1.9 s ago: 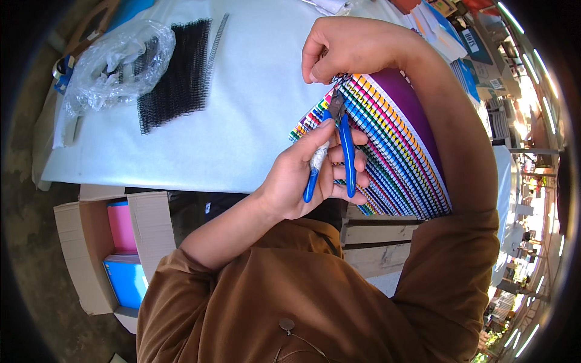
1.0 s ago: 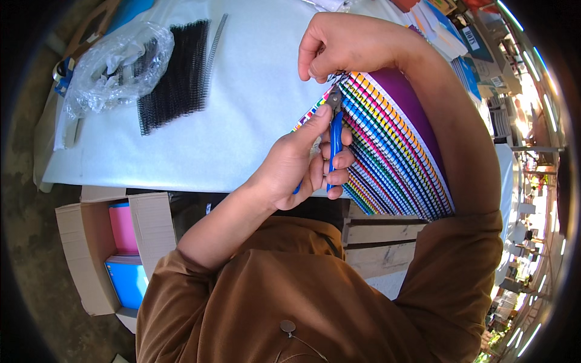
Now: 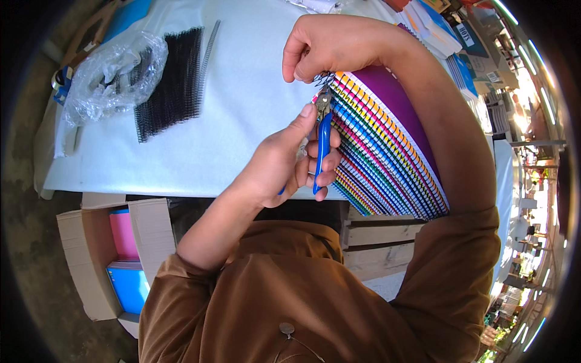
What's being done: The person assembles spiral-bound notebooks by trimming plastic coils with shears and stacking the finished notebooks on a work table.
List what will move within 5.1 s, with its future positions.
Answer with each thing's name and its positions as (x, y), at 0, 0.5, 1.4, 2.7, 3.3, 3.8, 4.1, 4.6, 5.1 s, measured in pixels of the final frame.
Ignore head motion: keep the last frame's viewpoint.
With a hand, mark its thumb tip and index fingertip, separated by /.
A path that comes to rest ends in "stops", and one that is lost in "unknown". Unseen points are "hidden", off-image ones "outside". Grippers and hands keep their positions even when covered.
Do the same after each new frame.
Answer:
blue-handled cutting pliers: (319, 133) (322, 132) (321, 128) (313, 136) (321, 141) (324, 139) (318, 133) (322, 141) (317, 118)
large stack of spiral notebooks with purple cover: (390, 142) (390, 142) (390, 142) (390, 142) (390, 142) (410, 142) (398, 141) (392, 146) (391, 150)
bunch of black coil offcuts: (324, 80) (321, 76) (318, 75) (363, 3) hidden hidden hidden hidden hidden
left hand: (304, 101)/(338, 143) (302, 97)/(347, 135) (293, 92)/(343, 129) (305, 109)/(338, 140) (303, 103)/(351, 135) (299, 106)/(346, 137) (296, 105)/(343, 139) (304, 110)/(345, 147) (306, 111)/(336, 144)
right hand: (304, 78)/(296, 76) (299, 78)/(291, 74) (296, 78)/(287, 71) outside (341, 104)/(333, 50) (360, 102)/(345, 42) (366, 107)/(350, 58) (366, 107)/(354, 57) (358, 107)/(348, 53)

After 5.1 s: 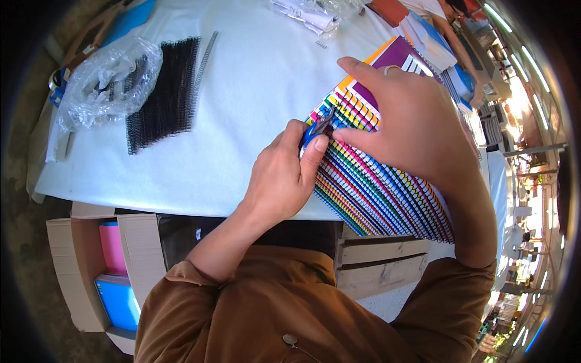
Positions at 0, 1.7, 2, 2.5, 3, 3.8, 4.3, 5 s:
blue-handled cutting pliers: (314, 135) hidden (211, 149) (211, 149) (211, 149) (211, 149) (211, 149) (203, 143)
large stack of spiral notebooks with purple cover: (390, 168) (394, 141) (394, 141) (372, 131) (348, 106) (365, 125) (395, 128) (375, 141)
left hand: (302, 127)/(333, 162) (172, 135)/(187, 122) (102, 88)/(128, 77) (289, 157)/(295, 142) (300, 37)/(308, 64) (281, 89)/(287, 93) (300, 44)/(299, 83) (229, 165)/(215, 135)
right hand: (358, 123)/(348, 65) (176, 187)/(177, 124) (493, 268)/(524, 232) (443, 129)/(428, 114) (364, 185)/(351, 162) (408, 214)/(403, 191) (433, 217)/(456, 202) (391, 104)/(413, 31)

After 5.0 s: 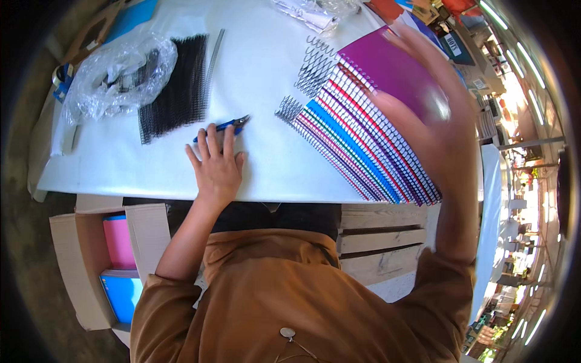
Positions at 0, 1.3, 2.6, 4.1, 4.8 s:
blue-handled cutting pliers: (223, 129) (327, 133) (324, 120) (344, 103) (365, 100)
bunch of black coil offcuts: hidden hidden hidden (314, 72) (313, 59)
left hand: (243, 151)/(231, 123) (319, 112)/(362, 134) (321, 98)/(342, 130) (317, 80)/(359, 116) (318, 71)/(372, 111)
right hand: (395, 98)/(414, 43) (312, 77)/(322, 74) (307, 74)/(319, 68) (304, 63)/(312, 57) (293, 52)/(304, 53)

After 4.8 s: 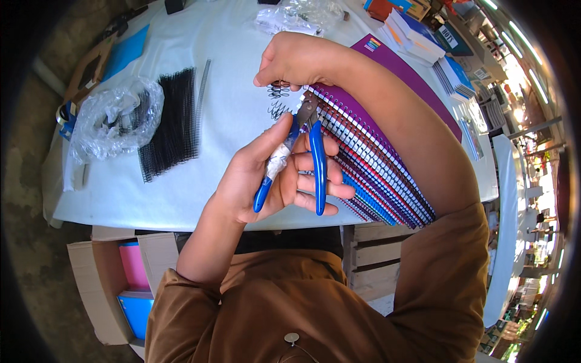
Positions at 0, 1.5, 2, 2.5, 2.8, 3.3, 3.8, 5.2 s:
blue-handled cutting pliers: (300, 148) (299, 158) (294, 160) (283, 151) (290, 154) (291, 155) (288, 160) (294, 142)
left hand: (272, 109)/(334, 142) (269, 123)/(331, 155) (281, 134)/(310, 161) (258, 121)/(308, 149) (267, 119)/(312, 155) (276, 127)/(313, 151) (265, 129)/(316, 154) (294, 144)/(294, 155)
right hand: (255, 87)/(269, 85) outside (338, 118)/(309, 64) (331, 125)/(312, 87) (330, 125)/(310, 89) (331, 122)/(317, 84) (332, 125)/(320, 81) (327, 130)/(317, 73)

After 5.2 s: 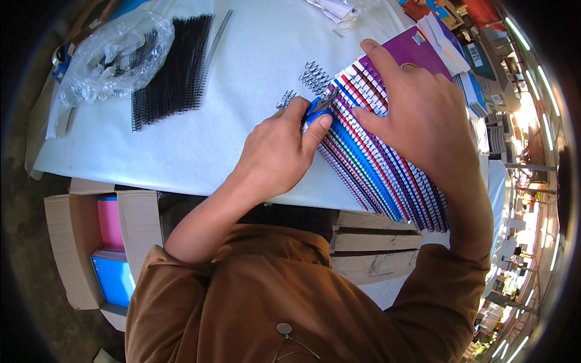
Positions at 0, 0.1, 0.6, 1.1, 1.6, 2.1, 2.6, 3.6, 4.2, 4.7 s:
blue-handled cutting pliers: (317, 111) (316, 109) (217, 126) stops
small batch of spiral notebooks: hidden hidden hidden (427, 117) (414, 112) (464, 136) (512, 111) (473, 61) (411, 74) (412, 66)
light blue spiral notebook: hidden hidden hidden hidden hidden hidden (517, 121) (476, 53) (405, 68) (447, 32)
left hand: (324, 112)/(316, 125) (323, 121)/(312, 126) (215, 120)/(262, 105) (196, 36)/(195, 1) (376, 129)/(431, 113) (400, 190)/(463, 175) (528, 108)/(500, 23) (456, 43)/(432, 37) (419, 55)/(427, 19) (208, 89)/(198, 72)
right hand: (366, 107)/(371, 45) (368, 103)/(373, 38) (215, 176)/(199, 136) (508, 256)/(530, 213) (470, 127)/(451, 117) (517, 130)/(504, 134) (528, 153)/(518, 108) (479, 77)/(468, 69) (418, 90)/(409, 91) (457, 69)/(460, 65)

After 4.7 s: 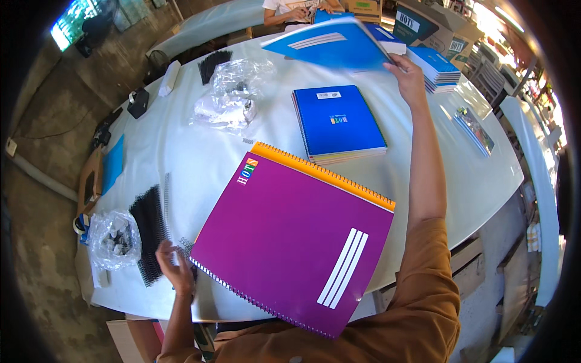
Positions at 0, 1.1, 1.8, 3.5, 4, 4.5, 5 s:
blue-handled cutting pliers: (193, 275) (193, 275) (193, 266) (223, 292) (210, 297) (219, 295) (207, 298)
light blue spiral notebook: (331, 45) (331, 108) stops
left hand: (178, 249)/(167, 240) (188, 240)/(192, 232) (203, 273)/(193, 263) (213, 273)/(242, 287) (201, 272)/(227, 291) (209, 276)/(238, 292) (199, 273)/(214, 295)
right hand: (386, 68)/(385, 60) (383, 91)/(391, 79) (217, 249)/(215, 222) (206, 253)/(212, 244) (201, 255)/(207, 243) (201, 258)/(205, 247) (197, 256)/(203, 245)

